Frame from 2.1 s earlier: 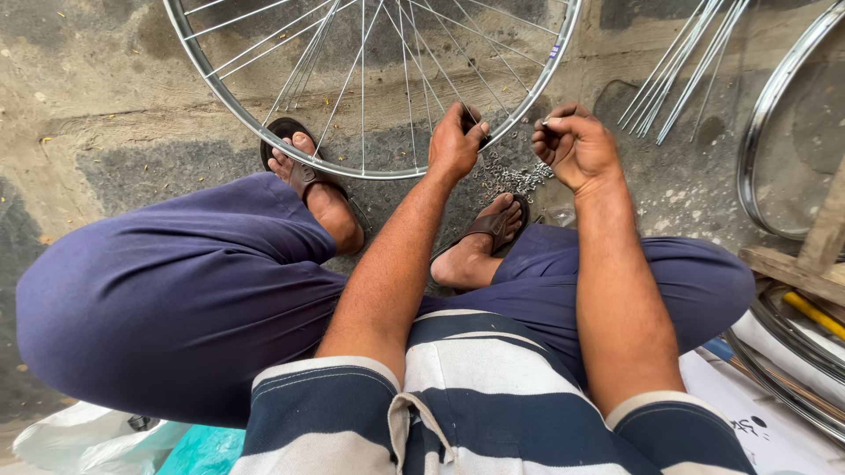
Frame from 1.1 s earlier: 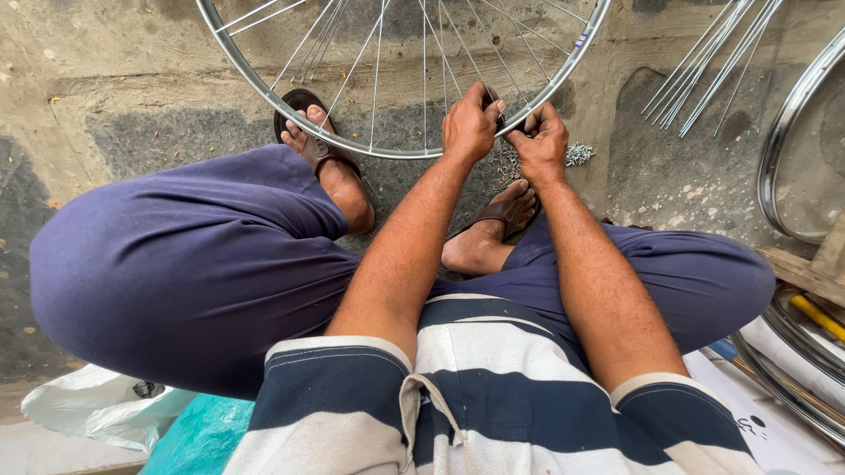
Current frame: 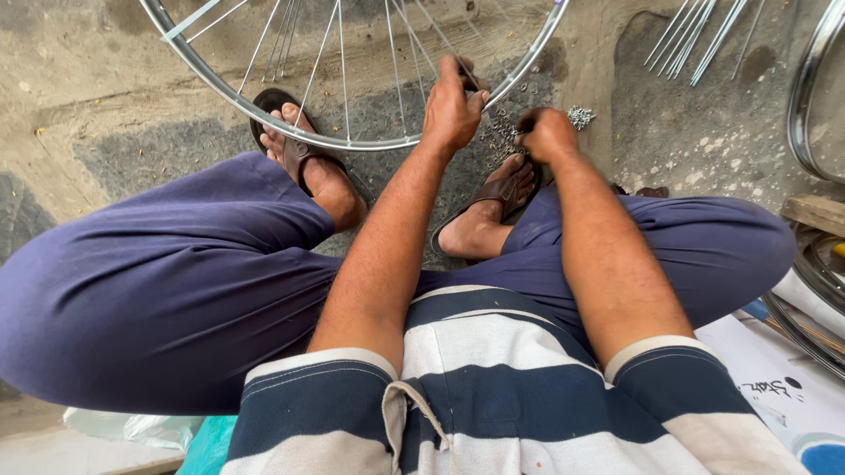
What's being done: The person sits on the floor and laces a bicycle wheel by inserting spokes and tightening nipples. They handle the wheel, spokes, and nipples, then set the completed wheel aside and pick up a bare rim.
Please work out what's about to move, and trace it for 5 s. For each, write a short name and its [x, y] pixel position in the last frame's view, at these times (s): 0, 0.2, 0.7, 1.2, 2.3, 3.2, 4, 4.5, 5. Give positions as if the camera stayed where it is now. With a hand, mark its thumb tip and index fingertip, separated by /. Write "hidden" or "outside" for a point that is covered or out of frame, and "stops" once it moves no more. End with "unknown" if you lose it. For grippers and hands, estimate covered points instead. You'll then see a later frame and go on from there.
silver spoked bicycle wheel: [354, 47] [360, 50] [362, 50] [351, 40] outside [371, 27] [372, 37] outside outside
left hand: [487, 88]/[469, 63] [488, 91]/[461, 70] [486, 91]/[458, 68] [484, 96]/[466, 67] [434, 106]/[411, 69] [487, 92]/[477, 87] [485, 95]/[476, 91] [488, 104]/[474, 84] [481, 102]/[465, 83]
right hand: [517, 142]/[519, 128] [513, 145]/[500, 136] [505, 142]/[502, 141] [540, 112]/[533, 105] [532, 134]/[534, 134] [499, 133]/[502, 122] [497, 123]/[511, 118] [486, 114]/[489, 109] [478, 114]/[483, 106]

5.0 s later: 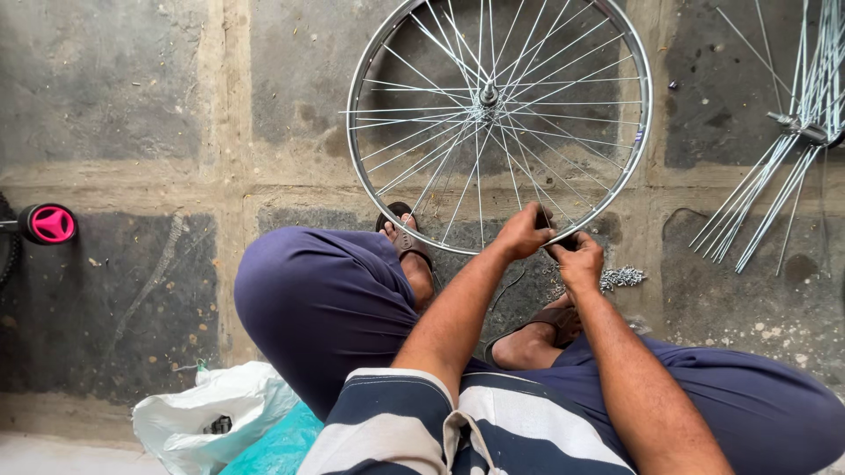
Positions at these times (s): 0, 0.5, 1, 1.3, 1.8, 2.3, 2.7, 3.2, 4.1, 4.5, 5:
silver spoked bicycle wheel: [491, 106] [493, 103] [493, 105] [493, 102] [495, 117] [505, 114] [507, 110] [505, 111] [506, 118] [505, 135] [468, 183]
left hand: [554, 231]/[544, 217] [556, 230]/[543, 215] [556, 229]/[545, 216] [555, 230]/[544, 216] [559, 224]/[544, 214] [447, 149]/[447, 151] [490, 168]/[489, 162] [482, 152]/[481, 153] [497, 208]/[489, 207] [526, 229]/[515, 220] [546, 232]/[536, 223]
right hand: [551, 239]/[555, 235] [549, 238]/[555, 234] [549, 239]/[557, 234] [549, 240]/[557, 234] [575, 227]/[569, 233] [589, 220]/[592, 225] [592, 223]/[597, 226] [583, 226]/[596, 228] [566, 234]/[594, 221] [566, 237]/[594, 225] [586, 250]/[592, 239]

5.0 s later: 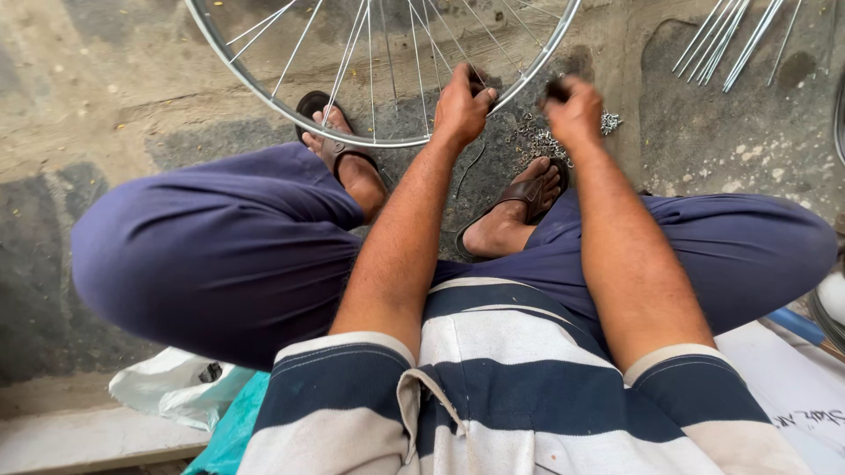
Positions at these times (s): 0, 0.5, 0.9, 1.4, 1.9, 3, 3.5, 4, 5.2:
silver spoked bicycle wheel: [383, 47] [381, 44] [370, 28] [373, 17] [377, 19] [382, 31] [383, 35] [368, 48] [377, 52]
left hand: [493, 92]/[479, 81] [503, 70]/[490, 60] [504, 69]/[492, 60] [503, 69]/[491, 60] [505, 64]/[495, 61] [501, 66]/[491, 65] [500, 73]/[491, 70] [498, 77]/[475, 59] [502, 75]/[476, 53]
right hand: [545, 101]/[550, 85] [518, 129]/[516, 131] [574, 101]/[569, 93] [582, 110]/[581, 109] [584, 110]/[584, 119] [514, 93]/[526, 79] [512, 91]/[530, 81] [511, 96]/[515, 86] [549, 122]/[550, 116]

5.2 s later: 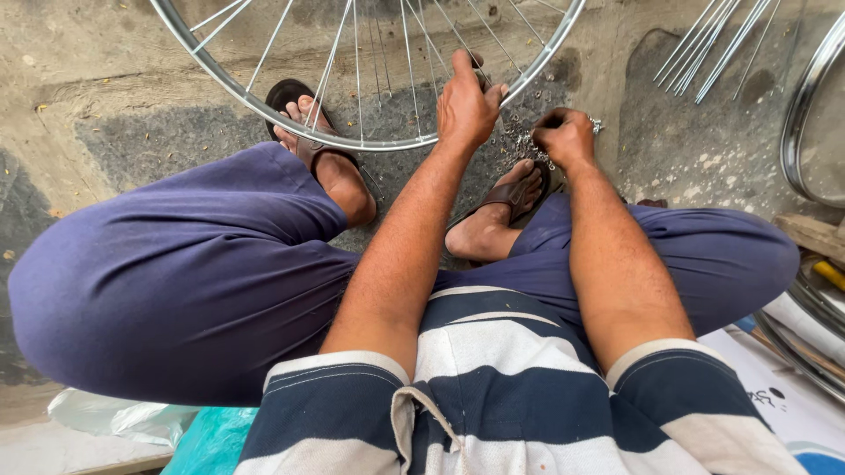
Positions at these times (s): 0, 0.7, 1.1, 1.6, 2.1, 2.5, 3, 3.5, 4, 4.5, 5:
silver spoked bicycle wheel: [367, 47] [367, 46] [363, 46] [363, 46] [366, 45] [366, 46] [366, 47] [377, 34] outside stops
left hand: [499, 84]/[474, 59] [501, 91]/[477, 63] [496, 91]/[477, 65] [500, 88]/[475, 64] [498, 92]/[481, 60] [499, 92]/[483, 60] [501, 86]/[480, 61] [503, 90]/[480, 69] [547, 95]/[545, 81] [562, 109]/[560, 98] [561, 109]/[551, 102]
right hand: [538, 131]/[539, 125] [536, 127]/[537, 119] [532, 131]/[531, 121] [533, 130]/[531, 120] [535, 128]/[529, 119] [531, 128]/[531, 121] [537, 139]/[533, 130] [530, 139]/[532, 138] [568, 81]/[563, 81] [571, 92]/[571, 94] [574, 92]/[575, 89]

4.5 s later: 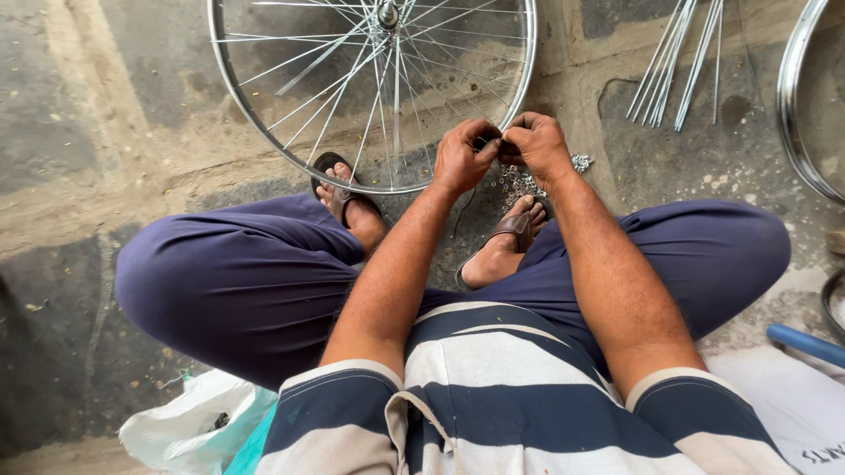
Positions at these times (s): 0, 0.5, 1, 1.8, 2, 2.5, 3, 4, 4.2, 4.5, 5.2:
silver spoked bicycle wheel: [378, 50] [378, 50] [378, 50] [380, 48] [377, 48] [377, 83] [377, 96] [381, 100] [381, 99] [366, 30] [363, 18]
left hand: [496, 142]/[493, 134] [495, 142]/[486, 138] [479, 141]/[477, 132] [472, 138]/[450, 129] [473, 138]/[448, 128] [457, 131]/[448, 130] [471, 129]/[461, 126] [477, 131]/[467, 132] [477, 134]/[469, 133] [480, 134]/[462, 120] [478, 139]/[460, 127]
right hand: [507, 131]/[507, 132] [505, 128]/[505, 126] [493, 141]/[490, 134] [511, 145]/[511, 140] [497, 163]/[497, 156] [500, 140]/[504, 131] [489, 158]/[495, 148] [486, 153]/[508, 152] [489, 152]/[503, 150] [481, 141]/[485, 141] [479, 148]/[480, 147]

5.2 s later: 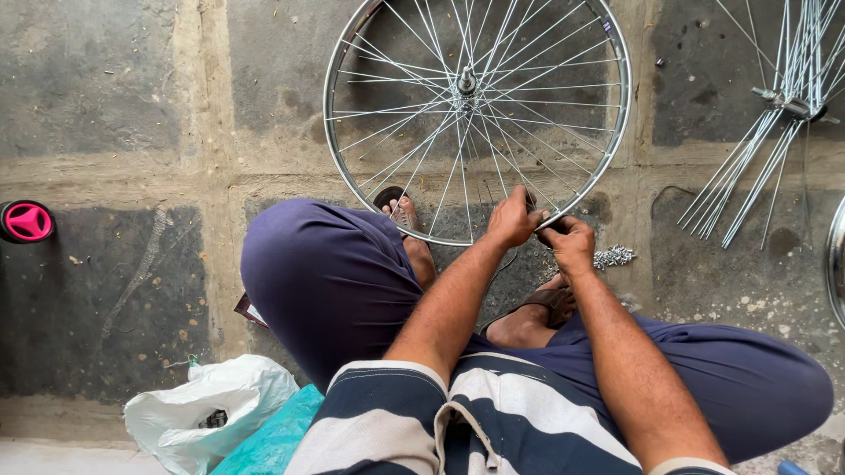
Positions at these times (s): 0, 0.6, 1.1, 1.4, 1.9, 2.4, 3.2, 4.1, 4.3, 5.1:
silver spoked bicycle wheel: [470, 95] [475, 106] [476, 122] [475, 126] [478, 117] [476, 102] [473, 99] [471, 98] [470, 101] [482, 106]
left hand: [542, 214]/[527, 200] [544, 217]/[530, 203] [547, 219]/[533, 208] [551, 215]/[535, 209] [544, 224]/[534, 210] [544, 197]/[522, 194] [496, 123]/[497, 121] [489, 128]/[467, 119] [490, 150]/[491, 155] [454, 195]/[436, 199]
right hand: [542, 222]/[542, 221] [543, 227]/[544, 227] [549, 227]/[555, 229] [557, 231]/[556, 228] [560, 223]/[558, 227] [560, 218]/[563, 221] [570, 214]/[570, 221] [568, 208]/[571, 215] [560, 204]/[572, 211] [565, 209]/[578, 209]

